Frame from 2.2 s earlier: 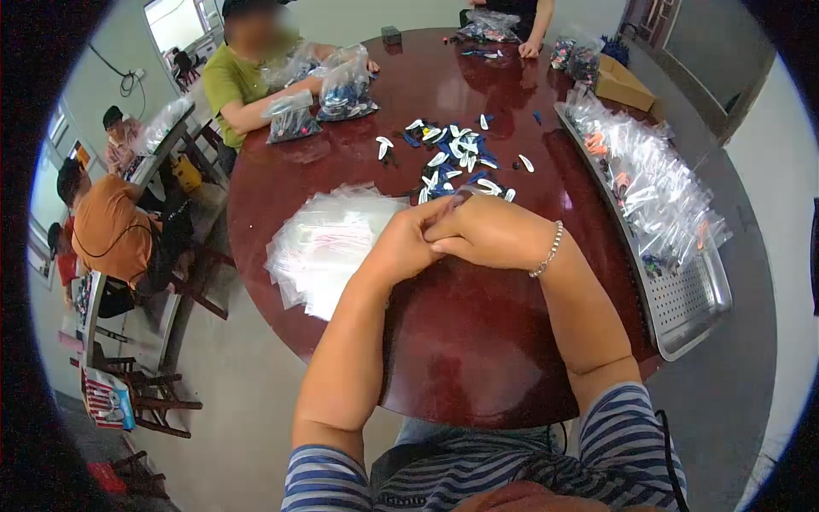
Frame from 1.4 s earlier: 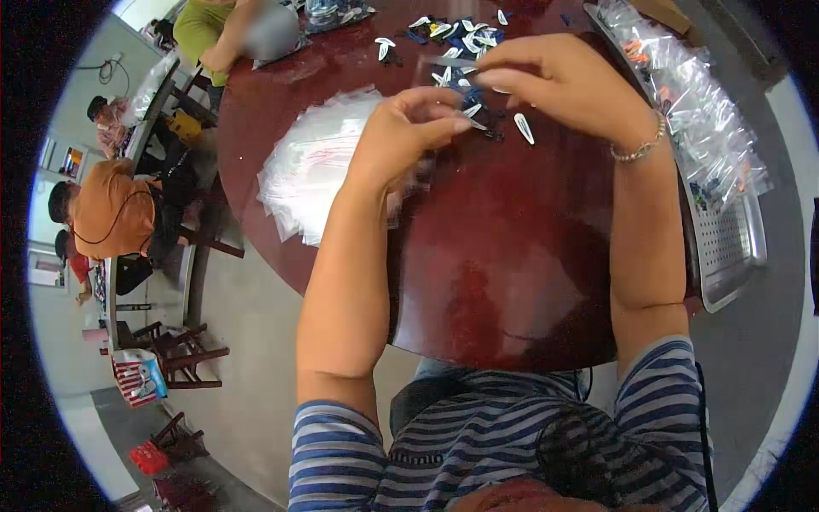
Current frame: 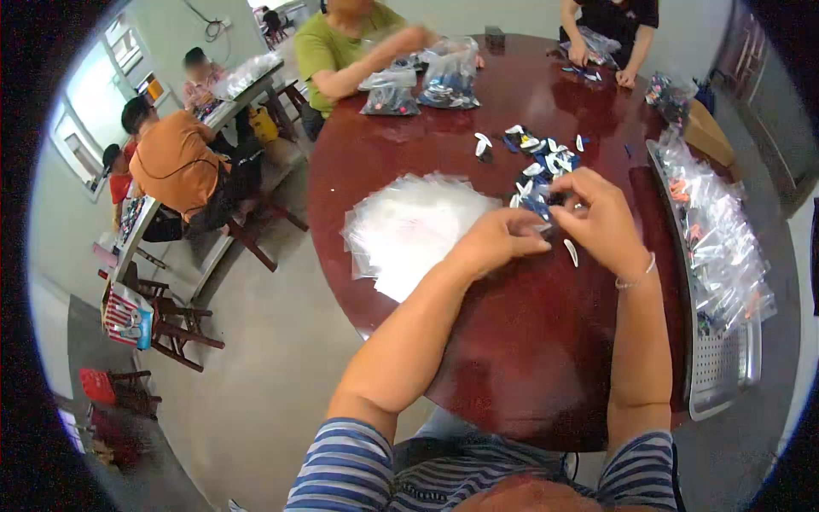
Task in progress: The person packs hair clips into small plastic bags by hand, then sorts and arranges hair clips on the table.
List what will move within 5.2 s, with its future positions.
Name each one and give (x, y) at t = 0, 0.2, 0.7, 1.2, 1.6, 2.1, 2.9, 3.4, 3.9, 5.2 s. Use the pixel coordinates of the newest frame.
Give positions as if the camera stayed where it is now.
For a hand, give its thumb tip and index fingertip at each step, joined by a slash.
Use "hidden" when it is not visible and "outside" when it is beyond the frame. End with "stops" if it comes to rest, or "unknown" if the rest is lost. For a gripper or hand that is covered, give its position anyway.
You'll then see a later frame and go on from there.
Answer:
small clear plastic bag: (539, 214) (532, 220) (532, 223) (529, 199) (528, 210) (532, 204) (535, 214) (538, 209) (592, 186) hidden
white hair clip: (571, 252) (571, 252) (571, 252) (571, 252) (568, 250) (595, 207) (564, 202) (540, 227) hidden hidden
dark hair clip: (555, 200) (540, 208) (523, 221) hidden hidden hidden hidden hidden hidden hidden
left hand: (541, 247)/(543, 228) (545, 251)/(548, 231) (546, 250)/(546, 230) (534, 228)/(528, 219) (539, 232)/(537, 222) (539, 231)/(536, 221) (547, 236)/(547, 234) (546, 235)/(546, 232) (553, 235)/(556, 231) (547, 216)/(545, 208)
right hand: (560, 213)/(558, 192) (554, 216)/(548, 198) (546, 218)/(542, 211) (572, 203)/(575, 197) (566, 272)/(582, 258) (601, 212)/(607, 212) (560, 206)/(565, 201) (569, 197)/(570, 183) (606, 204)/(609, 206) (565, 304)/(565, 272)

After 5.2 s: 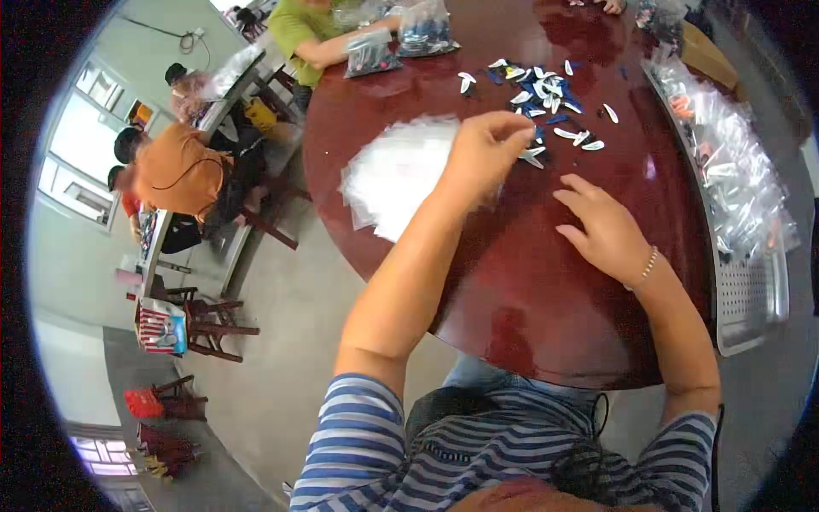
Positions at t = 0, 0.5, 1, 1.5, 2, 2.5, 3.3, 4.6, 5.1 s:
small clear plastic bag: hidden (482, 162) (488, 163) (527, 168) (538, 150) (549, 194) (561, 177) (562, 197) (582, 182)
left hand: (531, 135)/(529, 129) (501, 201)/(493, 182) (490, 189)/(480, 196) (522, 196)/(513, 159) (537, 155)/(543, 158) (550, 187)/(553, 182) (566, 199)/(566, 182) (560, 221)/(574, 178) (575, 224)/(566, 138)
right hand: (568, 228)/(563, 193) (550, 196)/(545, 174) (551, 200)/(546, 182) (564, 169)/(559, 163) (567, 172)/(571, 149) (564, 188)/(562, 168) (582, 176)/(585, 175) (589, 250)/(583, 222) (606, 185)/(603, 185)

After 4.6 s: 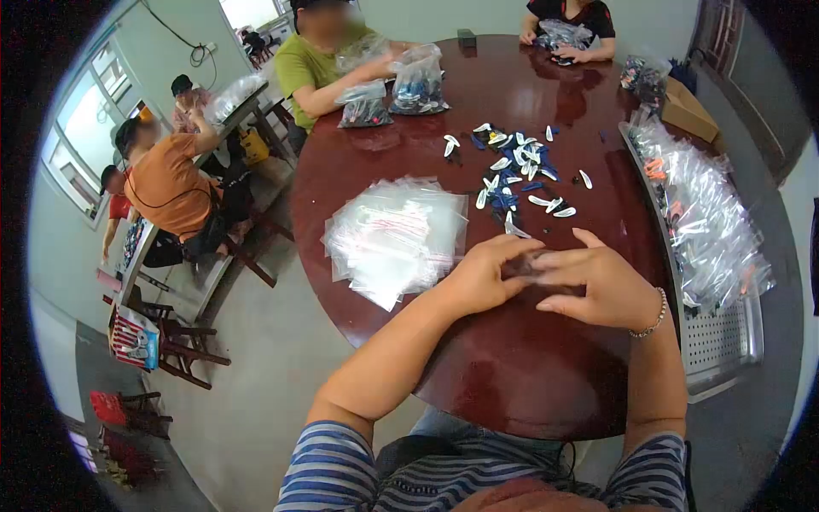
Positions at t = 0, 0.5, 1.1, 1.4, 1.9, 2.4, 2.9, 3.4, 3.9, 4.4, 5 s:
small clear plastic bag: (527, 265) (546, 251) (550, 252) (542, 262) (536, 264) (527, 276) (526, 252) (541, 293) (542, 292) (530, 259) (510, 233)
left hand: (525, 286)/(540, 246) (539, 289)/(534, 211) (527, 275)/(527, 264) (524, 281)/(536, 264) (525, 290)/(542, 249) (534, 307)/(552, 263) (531, 280)/(534, 261) (534, 304)/(544, 277) (535, 304)/(543, 279) (531, 285)/(529, 268) (519, 261)/(518, 249)
right hand: (549, 314)/(545, 288) (569, 254)/(566, 254) (552, 268)/(556, 261) (536, 283)/(531, 271) (528, 295)/(521, 284) (523, 304)/(516, 290) (586, 213)/(586, 202) (574, 129)/(570, 115) (577, 145)/(579, 141) (572, 191)/(573, 186) (562, 203)/(564, 196)

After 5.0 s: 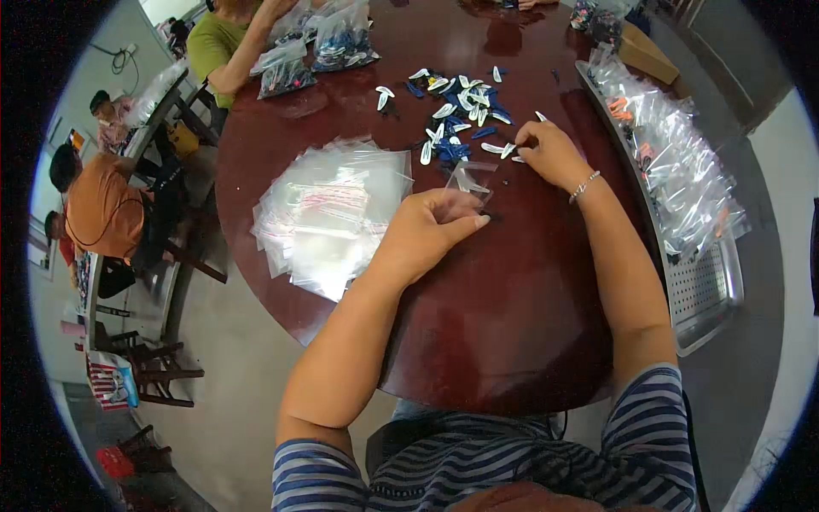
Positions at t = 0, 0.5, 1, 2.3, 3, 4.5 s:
small clear plastic bag: (467, 191) (463, 195) (461, 189) (449, 177) (378, 150) (416, 174)
black hair clip: (526, 143) (528, 144) (483, 160) hidden hidden hidden
left hand: (482, 224)/(478, 208) (483, 222)/(480, 205) (482, 225)/(482, 202) (472, 212)/(471, 191) (412, 163)/(410, 154) (442, 181)/(445, 173)
right hand: (521, 149)/(522, 142) (526, 152)/(527, 144) (489, 169)/(481, 151) (484, 162)/(480, 151) (443, 196)/(430, 151) (491, 133)/(486, 128)

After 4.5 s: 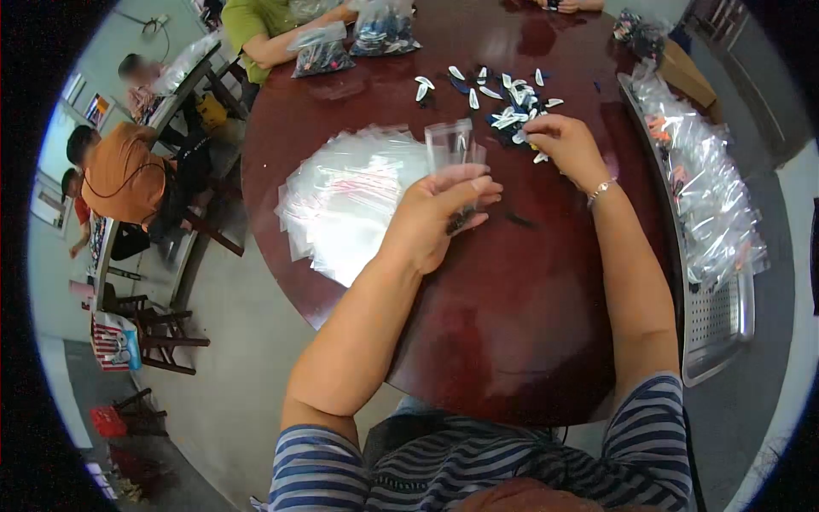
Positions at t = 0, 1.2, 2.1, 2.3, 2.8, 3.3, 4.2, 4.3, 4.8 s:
small clear plastic bag: (454, 173) (444, 166) (468, 180) (473, 187) (479, 186) (503, 148) (748, 288) (747, 284) (717, 274)
black hair clip: (520, 220) (521, 174) (519, 116) (503, 127) hidden hidden hidden hidden hidden
left hand: (481, 183)/(483, 174) (449, 155)/(470, 160) (479, 177)/(492, 178) (488, 185)/(501, 185) (495, 193)/(509, 186) (496, 204)/(504, 185) (512, 221)/(519, 215) (514, 221)/(518, 211) (520, 234)/(521, 220)
right hand: (531, 138)/(527, 132) (524, 176)/(528, 174) (520, 124)/(518, 120) (506, 137)/(500, 128) (509, 136)/(499, 120) (524, 127)/(524, 135) (742, 294)/(740, 282) (740, 287)/(740, 273) (730, 251)/(732, 227)

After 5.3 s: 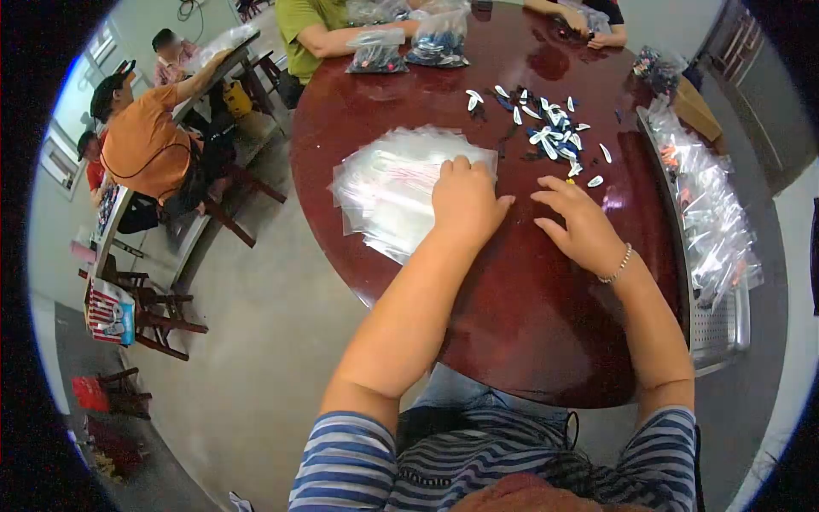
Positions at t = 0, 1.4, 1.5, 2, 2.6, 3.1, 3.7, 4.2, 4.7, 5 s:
small clear plastic bag: (468, 173) (563, 163) (564, 170) (529, 214) (485, 152) (480, 151) (498, 151) (510, 152) (543, 219) (556, 227)
left hand: (504, 195)/(485, 178) (545, 199)/(524, 201) (553, 209)/(536, 218) (541, 199)/(544, 186) (479, 138)/(489, 148) (475, 140)/(489, 144) (494, 142)/(508, 148) (504, 146)/(521, 152) (518, 161)/(492, 134) (551, 229)/(549, 224)
right hand: (545, 224)/(539, 196) (590, 146)/(583, 136) (581, 148)/(572, 137) (540, 177)/(530, 162) (512, 204)/(511, 213) (522, 187)/(514, 165) (535, 175)/(526, 167) (547, 166)/(542, 157) (555, 196)/(553, 195) (564, 210)/(560, 202)

